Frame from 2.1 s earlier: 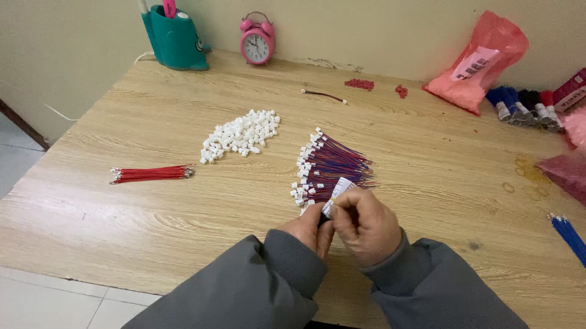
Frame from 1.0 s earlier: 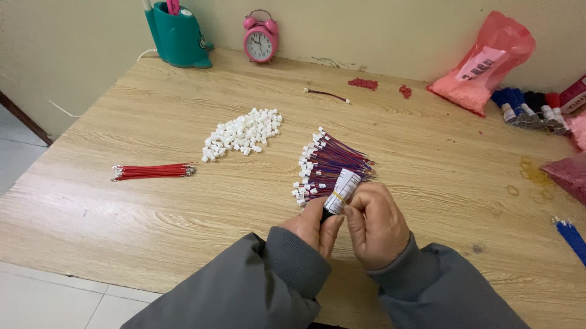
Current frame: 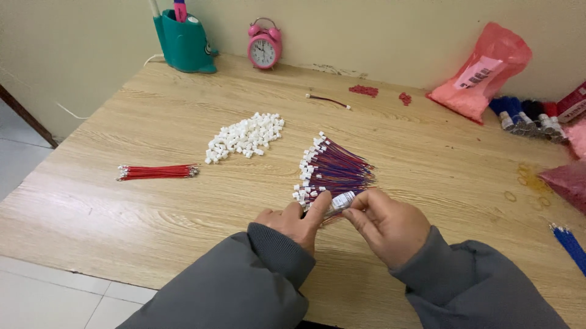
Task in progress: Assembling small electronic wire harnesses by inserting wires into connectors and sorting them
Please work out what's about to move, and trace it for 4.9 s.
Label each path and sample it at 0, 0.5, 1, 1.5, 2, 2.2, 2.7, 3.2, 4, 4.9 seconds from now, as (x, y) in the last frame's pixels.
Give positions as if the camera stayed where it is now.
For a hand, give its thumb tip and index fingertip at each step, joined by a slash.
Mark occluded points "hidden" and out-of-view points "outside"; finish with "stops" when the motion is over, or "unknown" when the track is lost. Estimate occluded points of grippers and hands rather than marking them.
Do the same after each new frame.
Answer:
thick bundle of black wires: (322, 209) (314, 199) (321, 199) (327, 202) (334, 209) (359, 214) (364, 224) (382, 241) (542, 227) (502, 213)
white paper wrapper: (341, 202) (330, 186) (330, 186) (334, 192) (335, 202) (359, 203) (361, 216) hidden hidden hidden
yellow rubber band: (339, 208) (344, 203) (356, 201) (459, 186) (522, 176) hidden hidden hidden hidden hidden
left hand: (311, 234)/(328, 193) (317, 207)/(324, 195) (320, 209)/(327, 195) (320, 215)/(324, 191) (319, 225)/(321, 201) (344, 229)/(345, 200) (350, 240)/(349, 199) (365, 262)/(368, 204) (382, 255)/(406, 198) (350, 255)/(371, 209)
right hand: (349, 214)/(357, 213) (356, 209)/(359, 209) (377, 194)/(376, 193) (423, 175)/(423, 182) (539, 171)/(530, 182) (464, 175)/(462, 164) (375, 226)/(378, 193) unknown

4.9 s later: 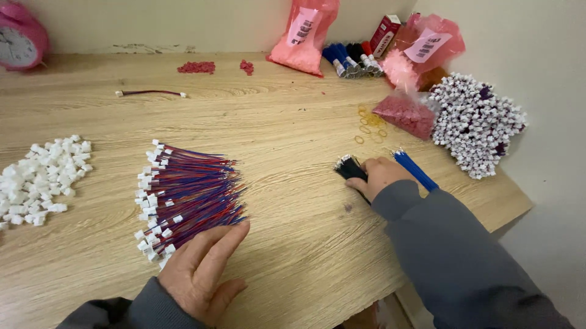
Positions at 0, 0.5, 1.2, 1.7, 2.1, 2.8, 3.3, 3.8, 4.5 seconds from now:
small bunch of black wires: hidden (367, 160) (406, 149) (381, 119) (290, 149) (235, 189) (228, 195) (260, 177) (255, 179)
left hand: (240, 281)/(241, 225) (240, 285)/(243, 235) (228, 273)/(226, 225) (251, 267)/(240, 216) (249, 243)/(259, 249) (223, 236)/(236, 237) (13, 191)/(20, 133) (110, 179)/(127, 153) (249, 236)/(247, 215)
right hand: (346, 180)/(365, 176) (367, 165)/(376, 167) (409, 132)/(396, 131) (383, 106)/(373, 113) (299, 125)/(288, 132) (225, 176)/(216, 188) (220, 198)/(218, 210) (239, 129)/(226, 141) (259, 140)/(239, 145)

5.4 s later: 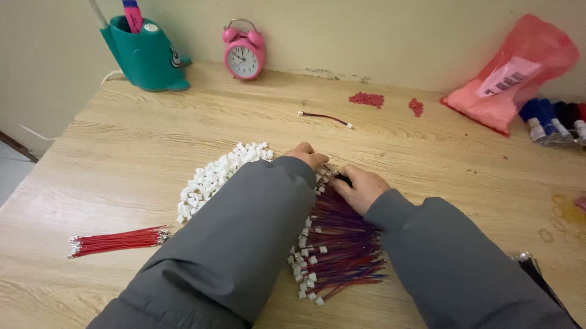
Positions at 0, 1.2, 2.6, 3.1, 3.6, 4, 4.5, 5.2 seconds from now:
small bunch of black wires: (344, 180) (347, 181) (341, 180) (337, 184) (346, 175) (330, 206) (331, 199) (333, 181)
wire harness with white connector: (326, 174) (318, 184) (320, 186) (320, 187) (326, 183) (332, 181) stops
wire harness with white connector: hidden hidden hidden hidden hidden (316, 213) (317, 206) (320, 190)
left hand: (322, 160)/(318, 156) (304, 185)/(304, 178) (310, 186)/(315, 181) (314, 185)/(318, 181) (307, 184)/(311, 168) (302, 195)/(308, 184) (303, 197)/(309, 188) (308, 186)/(313, 184)
right hand: (333, 183)/(339, 182) (332, 185)/(330, 183) (327, 183)/(331, 183) (324, 184)/(327, 183) (339, 176)/(338, 176) (325, 215)/(336, 211) (325, 213)/(331, 205) (330, 185)/(328, 190)

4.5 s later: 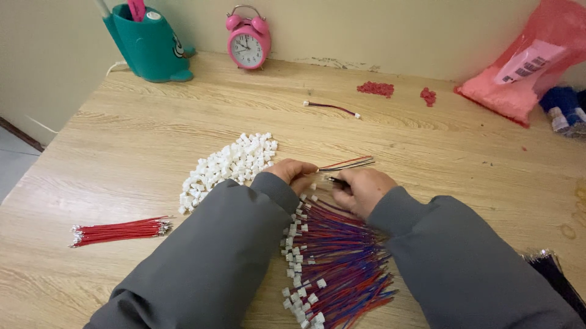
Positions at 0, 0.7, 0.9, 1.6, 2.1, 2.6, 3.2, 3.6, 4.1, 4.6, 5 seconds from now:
small bunch of black wires: (341, 183) (344, 164) (343, 163) (339, 168) (351, 164) (353, 166) (350, 168) (347, 169) (344, 171) (360, 152) (361, 145)
wire harness with white connector: (324, 191) (329, 175) (331, 176) (330, 180) (330, 171) (328, 171) (328, 172) (328, 172) (328, 173) (337, 144) (339, 141)
left hand: (308, 180)/(315, 170) (314, 170)/(320, 167) (321, 174)/(322, 168) (323, 173)/(321, 172) (320, 172)/(322, 168) (314, 171)/(318, 164) (313, 171)/(318, 165) (314, 172)/(318, 166) (318, 173)/(322, 168) (319, 188)/(320, 171) (316, 197)/(318, 192)
right hand: (333, 199)/(339, 189) (340, 169)/(337, 174) (340, 167)/(339, 178) (335, 172)/(335, 179) (336, 169)/(337, 169) (336, 171)/(338, 168) (335, 172)/(337, 172) (335, 173)/(339, 174) (334, 175)/(337, 178) (351, 149)/(350, 154) (353, 152)/(353, 152)

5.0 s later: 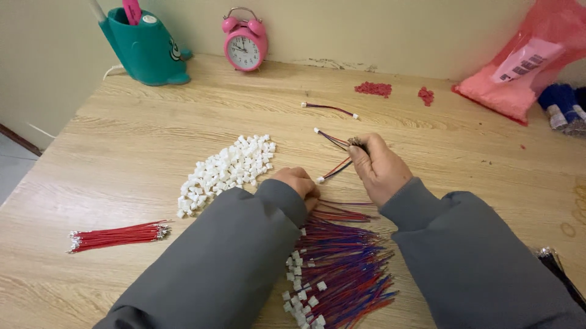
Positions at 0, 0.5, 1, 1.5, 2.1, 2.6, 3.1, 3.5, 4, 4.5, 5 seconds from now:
small bunch of black wires: (359, 145) (342, 168) (339, 171) (350, 166) (348, 167) (347, 171) (345, 170) (344, 168) (349, 150) (338, 164) (347, 163)
wire harness with white connector: (342, 203) (337, 187) (335, 188) (332, 181) (332, 180) (330, 179) (330, 180) (331, 181) (344, 161) hidden hidden
left hand: (315, 198)/(317, 193) (316, 180)/(319, 174) (319, 175)/(320, 173) (316, 174)/(320, 168) (315, 170)/(319, 166) (317, 170)/(321, 167) (320, 171)/(322, 170) (319, 171)/(321, 168) (319, 165)/(317, 165) (323, 168)/(322, 166) (316, 164)/(319, 161)
right hand: (351, 152)/(351, 153) (336, 172)/(339, 182) (332, 177)/(335, 183) (334, 171)/(338, 173) (333, 169)/(336, 170) (334, 177)/(339, 177) (336, 177)/(338, 174) (335, 171)/(337, 170) (345, 153)/(344, 156) (334, 167)/(337, 180) (334, 170)/(335, 169)

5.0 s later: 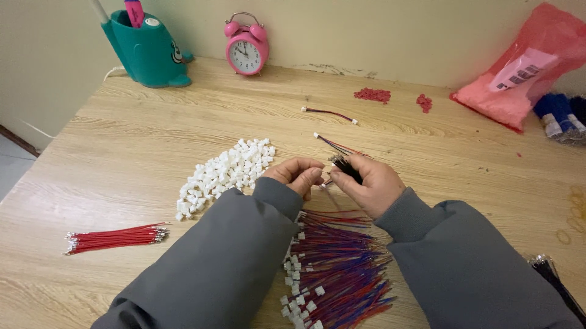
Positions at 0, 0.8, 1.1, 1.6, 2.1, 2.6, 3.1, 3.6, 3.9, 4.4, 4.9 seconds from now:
small bunch of black wires: (348, 169) (348, 171) (349, 172) (348, 173) (346, 176) (358, 156) (332, 205) (344, 180) (337, 186) (343, 185) (345, 185)
wire harness with white connector: (333, 197) (328, 176) (328, 176) (330, 176) (330, 179) (340, 177) (334, 188) stops
left hand: (316, 169)/(319, 166) (316, 172)/(320, 164) (315, 173)/(318, 166) (316, 172)/(319, 166) (319, 176)/(320, 171) (312, 175)/(310, 157) (301, 182)/(306, 172) (304, 187)/(305, 179) (318, 191)/(318, 184) (314, 188)/(315, 184) (310, 185)/(314, 180)
right hand: (335, 176)/(336, 174) (336, 175)/(338, 178) (336, 173)/(338, 174) (334, 174)/(338, 177) (334, 179)/(336, 181) (349, 159)/(346, 162) (328, 216)/(334, 208) (339, 196)/(339, 193) (334, 194)/(335, 197) (325, 192)/(327, 187) (331, 188)/(332, 189)

